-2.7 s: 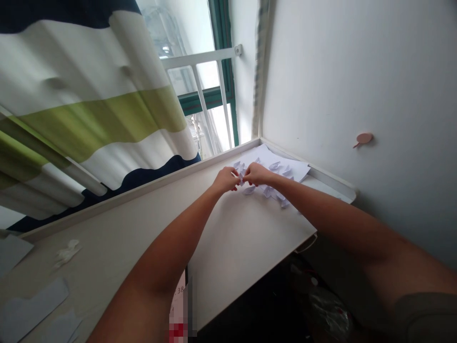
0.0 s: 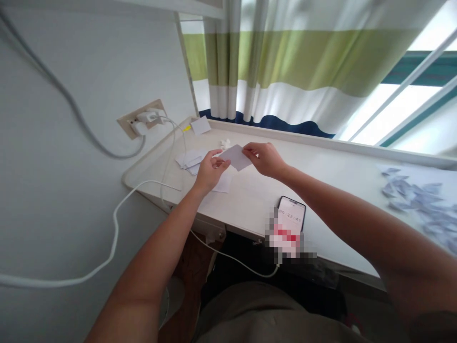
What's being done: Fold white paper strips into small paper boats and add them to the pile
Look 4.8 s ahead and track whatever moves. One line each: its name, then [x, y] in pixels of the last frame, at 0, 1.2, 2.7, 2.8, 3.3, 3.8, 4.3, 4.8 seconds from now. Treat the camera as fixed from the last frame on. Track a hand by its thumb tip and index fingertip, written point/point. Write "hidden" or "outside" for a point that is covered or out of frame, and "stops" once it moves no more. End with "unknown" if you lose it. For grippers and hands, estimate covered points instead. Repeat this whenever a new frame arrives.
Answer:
white paper piece: [234, 157] [309, 175] [313, 180] [313, 180] [314, 179] [313, 171] [310, 167] [312, 171]
left hand: [230, 162]/[223, 152] [302, 165]/[302, 170] [314, 179]/[302, 184] [316, 179]/[302, 184] [316, 178]/[303, 184] [315, 171]/[304, 177] [312, 168]/[303, 173] [315, 171]/[306, 171]
right hand: [244, 152]/[240, 155] [320, 168]/[314, 172] [323, 166]/[311, 176] [323, 167]/[311, 176] [322, 166]/[312, 175] [319, 168]/[310, 181] [311, 171]/[310, 188] [320, 170]/[310, 173]

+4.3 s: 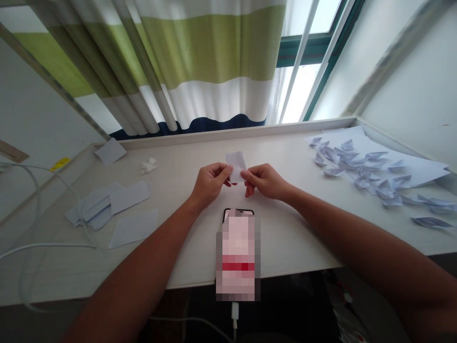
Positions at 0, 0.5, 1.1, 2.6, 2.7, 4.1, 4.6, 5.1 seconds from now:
white paper piece: [236, 167] [239, 170] [240, 176] [238, 178] [237, 178] [245, 173] [248, 174] [242, 173]
left hand: [237, 167]/[234, 175] [241, 169]/[237, 171] [237, 176]/[238, 172] [242, 172]/[238, 177] [240, 170]/[236, 176] [247, 171]/[243, 171] [250, 175]/[246, 178] [243, 167]/[243, 173]
right hand: [235, 172]/[248, 190] [242, 168]/[241, 173] [240, 173]/[238, 169] [234, 178]/[247, 186] [235, 177]/[242, 181] [236, 179]/[234, 165] [235, 180]/[233, 172] [243, 166]/[245, 176]

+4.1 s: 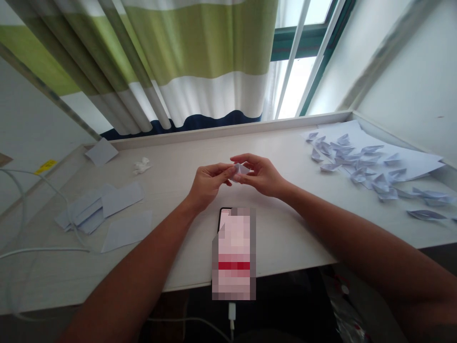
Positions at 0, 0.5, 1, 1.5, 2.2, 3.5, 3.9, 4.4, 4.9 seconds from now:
left hand: [241, 169]/[238, 170] [244, 174]/[240, 176] [237, 165]/[237, 172] [238, 165]/[236, 173] [239, 167]/[237, 172] [237, 166]/[234, 166] [233, 163]/[231, 159] [237, 169]/[233, 166] [244, 172]/[239, 172]
right hand: [230, 177]/[228, 163] [229, 179]/[228, 171] [236, 164]/[239, 175] [234, 172]/[232, 177] [232, 172]/[237, 178] [234, 167]/[237, 175] [236, 170]/[230, 168] [233, 171]/[233, 173] [233, 169]/[241, 168]

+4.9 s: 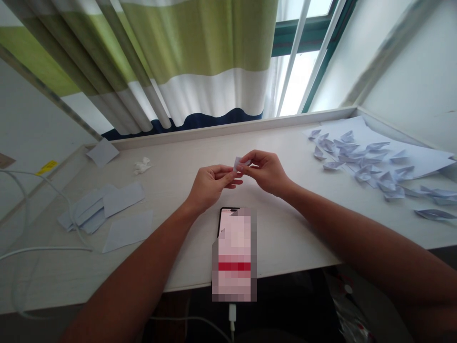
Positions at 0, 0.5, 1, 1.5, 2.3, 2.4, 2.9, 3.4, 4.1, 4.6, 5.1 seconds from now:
white paper piece: [239, 165] [241, 163] [236, 162] [234, 166] [230, 173] [229, 172] [229, 175] [229, 169] stops
left hand: [245, 171]/[240, 172] [244, 171]/[239, 170] [238, 166]/[235, 172] [236, 165]/[236, 162] [238, 168]/[231, 171] [236, 166]/[230, 171] [235, 167]/[232, 170] [239, 174]/[231, 167] [236, 171]/[231, 169] [239, 172]/[228, 165] [235, 168]/[225, 172]
right hand: [233, 168]/[241, 167] [236, 163]/[239, 164] [242, 155]/[238, 171] [236, 168]/[236, 164] [229, 173]/[235, 174] [229, 176]/[233, 172] [233, 178]/[231, 176] [233, 168]/[239, 171] [235, 169]/[235, 170] [233, 171]/[242, 167] [234, 166]/[239, 172]

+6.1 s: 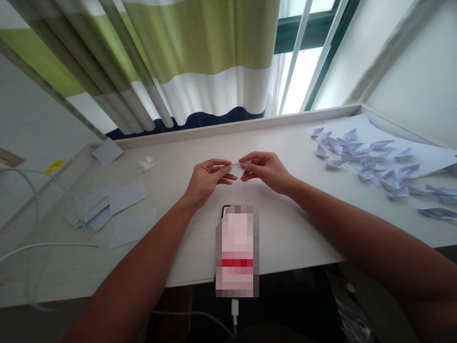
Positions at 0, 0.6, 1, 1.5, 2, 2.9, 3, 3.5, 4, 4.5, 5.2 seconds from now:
white paper piece: [236, 170] [237, 175] [239, 174] [237, 174] [234, 160] [233, 163] [231, 162] [231, 165] stops
left hand: [237, 166]/[231, 165] [239, 171]/[233, 164] [241, 174]/[238, 170] [240, 172]/[238, 174] [232, 167]/[233, 162] [239, 166]/[229, 165] [239, 165]/[229, 165] [240, 166]/[234, 165] [242, 172]/[237, 167] [241, 167]/[230, 163] [241, 165]/[229, 166]
right hand: [240, 165]/[239, 164] [235, 171]/[241, 171] [235, 173]/[238, 175] [234, 171]/[238, 175] [237, 164]/[243, 160] [237, 165]/[247, 163] [237, 163]/[244, 162] [236, 167]/[239, 167] [234, 172]/[242, 171] [235, 170]/[239, 168] [232, 167]/[237, 169]

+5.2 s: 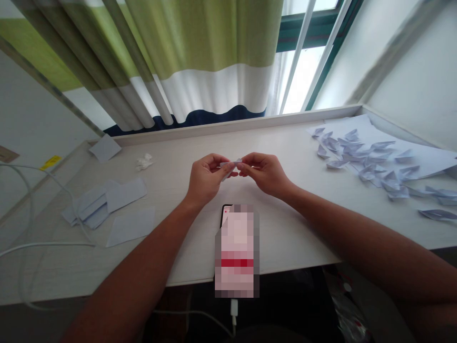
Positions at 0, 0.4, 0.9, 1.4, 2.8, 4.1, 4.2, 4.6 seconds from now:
white paper piece: [230, 166] [230, 166] [236, 170] [238, 174] [238, 166] [240, 157] stops
left hand: [241, 164]/[230, 165] [243, 166]/[230, 162] [238, 160]/[238, 166] [238, 170]/[236, 166] [241, 172]/[236, 164] [235, 161]/[226, 160] [235, 160]/[225, 161] [231, 153]/[229, 158]
right hand: [233, 166]/[238, 168] [233, 167]/[238, 170] [236, 163]/[240, 166] [232, 171]/[234, 175] [238, 164]/[237, 167] [239, 164]/[245, 152] [239, 163]/[245, 153] [240, 160]/[246, 151]

